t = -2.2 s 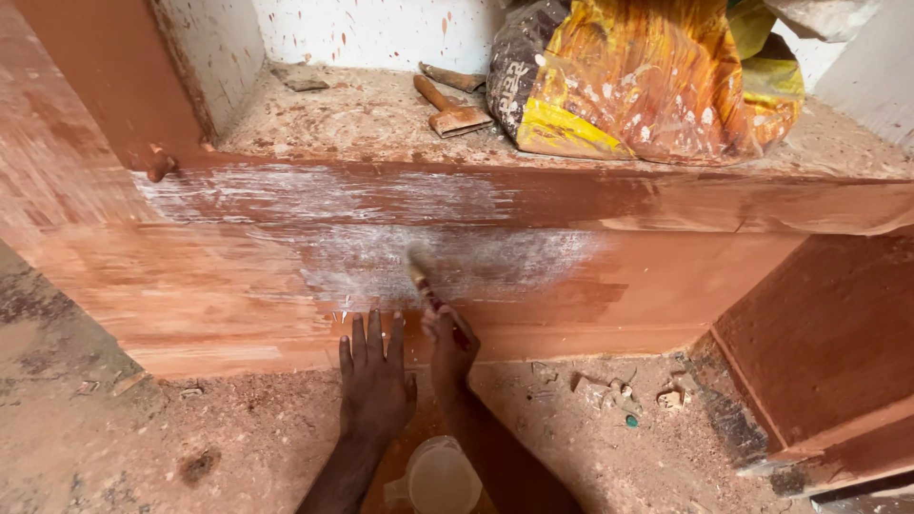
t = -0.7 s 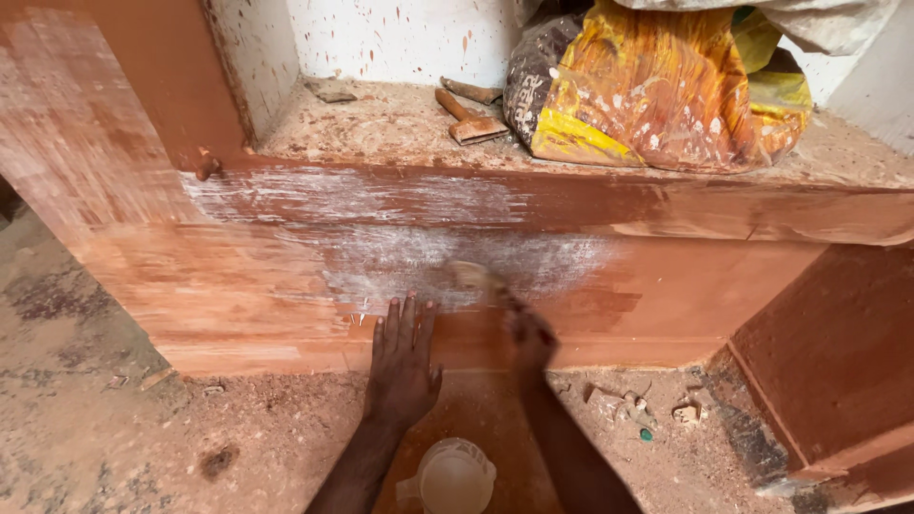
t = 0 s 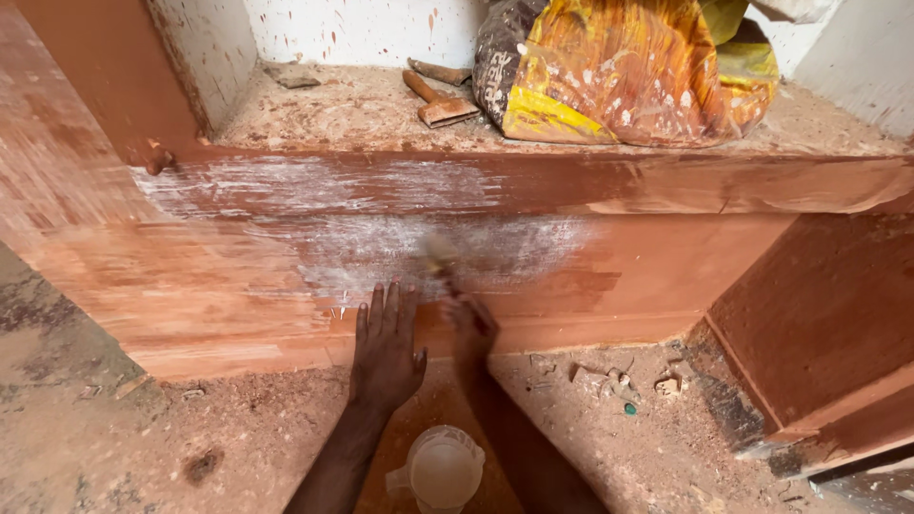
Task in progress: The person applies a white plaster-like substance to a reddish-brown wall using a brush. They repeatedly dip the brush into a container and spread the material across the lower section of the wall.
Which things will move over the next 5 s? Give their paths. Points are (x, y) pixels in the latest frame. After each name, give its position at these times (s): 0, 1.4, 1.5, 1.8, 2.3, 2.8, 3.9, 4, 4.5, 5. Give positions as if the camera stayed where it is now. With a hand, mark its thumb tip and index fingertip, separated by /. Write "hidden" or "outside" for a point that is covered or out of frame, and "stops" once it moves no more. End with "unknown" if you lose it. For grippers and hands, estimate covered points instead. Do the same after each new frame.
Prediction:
paintbrush with dark red handle: (448, 281) (427, 316) (455, 379) (470, 453) (445, 474) (462, 463) (479, 471) (482, 474) (489, 473) (514, 450)
left hand: (423, 353)/(410, 289) (402, 357)/(382, 296) (401, 360)/(386, 298) (412, 363)/(397, 301) (416, 367)/(402, 303) (420, 365)/(411, 304) (440, 370)/(429, 305) (442, 370)/(431, 306) (450, 368)/(439, 306) (456, 367)/(444, 306)
right hand: (460, 296)/(454, 293) (457, 324)/(444, 318) (479, 379)/(473, 373) (487, 452)/(483, 449) (446, 487)/(443, 477) (472, 470)/(466, 458) (492, 487)/(486, 474) (493, 489)/(488, 476) (502, 484)/(498, 477) (536, 448)/(528, 451)

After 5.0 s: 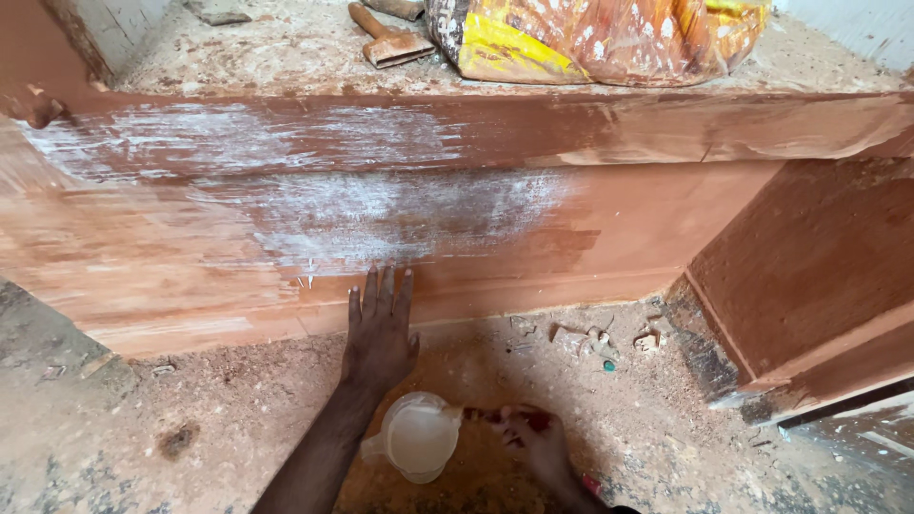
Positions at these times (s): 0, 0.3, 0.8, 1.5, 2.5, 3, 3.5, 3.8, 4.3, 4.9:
paintbrush with dark red handle: (487, 415) (537, 337) (473, 271) (536, 264) (432, 276) (595, 271) (395, 276) (503, 247) (554, 245) (471, 259)
left hand: (420, 335)/(404, 271) (420, 331)/(401, 265) (405, 329)/(386, 265) (413, 335)/(398, 271) (409, 341)/(387, 281) (395, 341)/(373, 280) (405, 334)/(384, 274) (406, 339)/(383, 276) (411, 330)/(387, 269) (400, 333)/(380, 272)
right hand: (508, 412)/(502, 416) (579, 349)/(567, 350) (491, 288)/(482, 272) (563, 276)/(549, 271) (454, 283)/(445, 276) (610, 284)/(597, 283) (422, 293)/(414, 286) (538, 265)/(517, 259) (563, 266)/(555, 239) (505, 268)/(483, 260)

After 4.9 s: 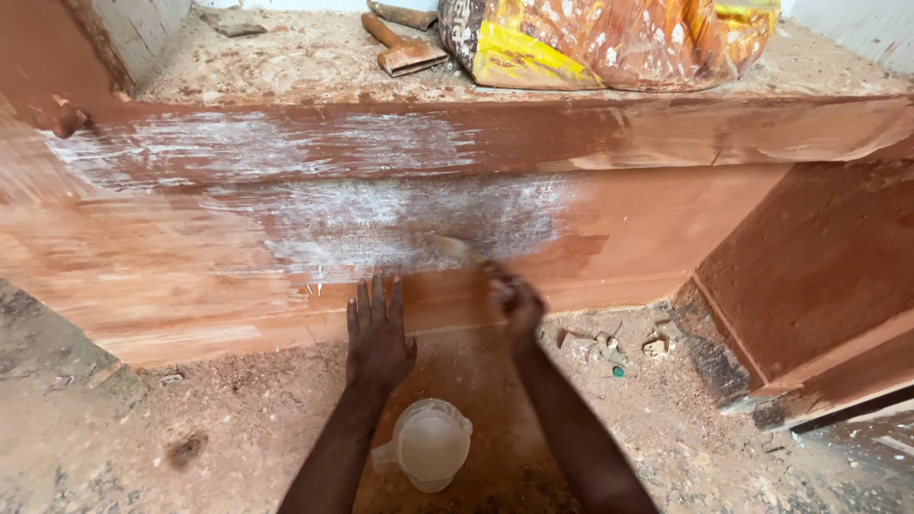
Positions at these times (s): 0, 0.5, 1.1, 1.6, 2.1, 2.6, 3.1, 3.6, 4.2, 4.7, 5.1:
paintbrush with dark red handle: (483, 264) (559, 285) (450, 281) (557, 287) (396, 314) (458, 419) (439, 444) (442, 443) (435, 444) (435, 449) (444, 438)
left hand: (414, 339)/(393, 277) (404, 338)/(379, 278) (394, 342)/(369, 283) (398, 337)/(375, 278) (392, 340)/(366, 280) (393, 343)/(372, 286) (403, 357)/(384, 297) (405, 357)/(387, 297) (410, 358)/(392, 297) stops
right hand: (517, 273)/(495, 265) (585, 297)/(561, 279) (482, 278)/(456, 266) (569, 298)/(553, 288) (423, 312)/(410, 308) (479, 410)/(471, 414) (436, 450)/(437, 441) (437, 450)/(439, 439) (435, 456)/(435, 441) (432, 457)/(433, 445) (447, 435)/(445, 432)

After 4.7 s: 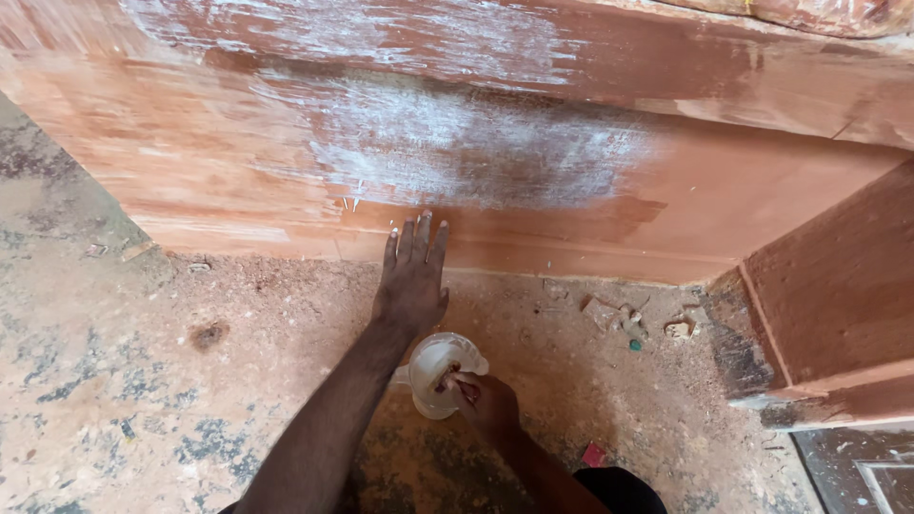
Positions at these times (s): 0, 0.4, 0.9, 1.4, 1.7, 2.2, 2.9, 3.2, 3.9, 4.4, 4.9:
paintbrush with dark red handle: (456, 381) (466, 372) (479, 365) (475, 339) (482, 335) (485, 332) (485, 349) (485, 346) (507, 331) (538, 295) (515, 217)
left hand: (445, 291)/(439, 224) (449, 291)/(443, 225) (451, 296)/(448, 227) (450, 288)/(450, 223) (456, 288)/(454, 223) (457, 287)/(449, 220) (456, 281)/(447, 216) (456, 282)/(448, 217) (460, 283)/(451, 216) (450, 267)/(434, 200) (454, 239)/(433, 175)
right hand: (451, 387)/(453, 376) (471, 370)/(468, 367) (493, 350)/(488, 359) (483, 322)/(486, 330) (486, 314)/(493, 322) (497, 317)/(501, 317) (506, 342)/(498, 335) (503, 341)/(499, 332) (525, 325)/(525, 316) (557, 313)/(561, 298) (517, 250)/(520, 244)

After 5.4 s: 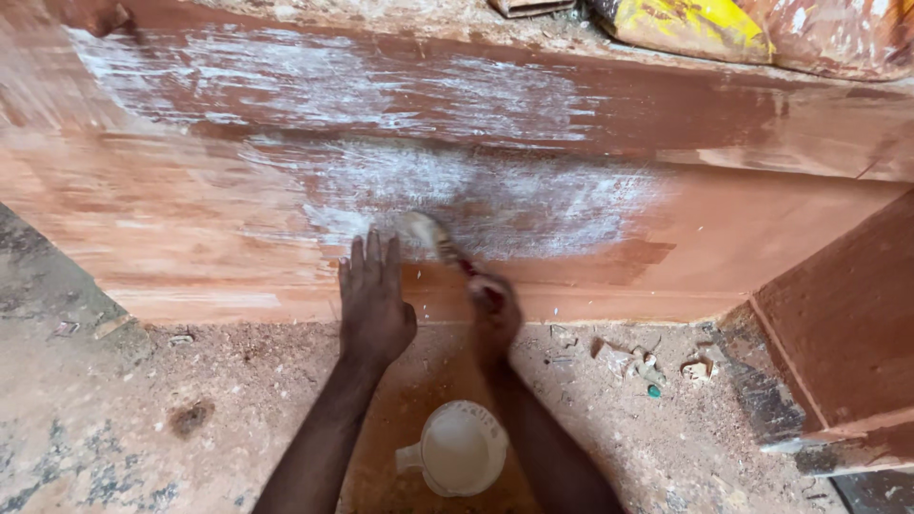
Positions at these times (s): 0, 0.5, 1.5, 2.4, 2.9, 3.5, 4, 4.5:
paintbrush with dark red handle: (454, 257) (606, 279) (589, 267) (452, 288) (654, 294) (433, 297) (615, 303) (481, 295)
left hand: (394, 306)/(387, 235) (411, 311)/(412, 243) (405, 310)/(404, 242) (427, 310)/(427, 245) (414, 311)/(411, 245) (417, 307)/(411, 239) (423, 308)/(414, 243) (421, 311)/(420, 247)
right hand: (477, 287)/(479, 282) (600, 322)/(604, 317) (604, 302)/(611, 295) (466, 306)/(467, 294) (656, 322)/(661, 314) (435, 307)/(433, 294) (624, 324)/(633, 314) (478, 320)/(484, 297)

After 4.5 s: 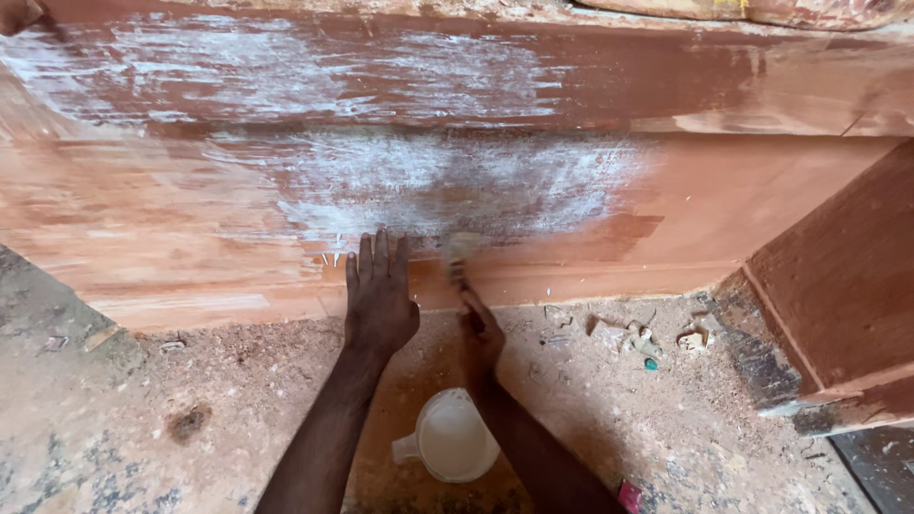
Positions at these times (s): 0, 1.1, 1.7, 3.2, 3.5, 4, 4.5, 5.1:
paintbrush with dark red handle: (463, 283) (491, 280) (664, 268) (514, 235) (460, 212) (715, 214) (428, 244) (482, 391)
left hand: (402, 303)/(396, 238) (416, 301)/(415, 236) (409, 304)/(405, 238) (414, 298)/(407, 229) (405, 283)/(372, 222) (414, 289)/(395, 218) (414, 324)/(362, 267) (502, 429)/(485, 376)
right hand: (462, 308)/(466, 284) (503, 311)/(502, 285) (673, 289)/(679, 278) (526, 276)/(527, 259) (493, 251)/(494, 241) (714, 258)/(722, 250) (457, 278)/(458, 257) (511, 406)/(517, 380)

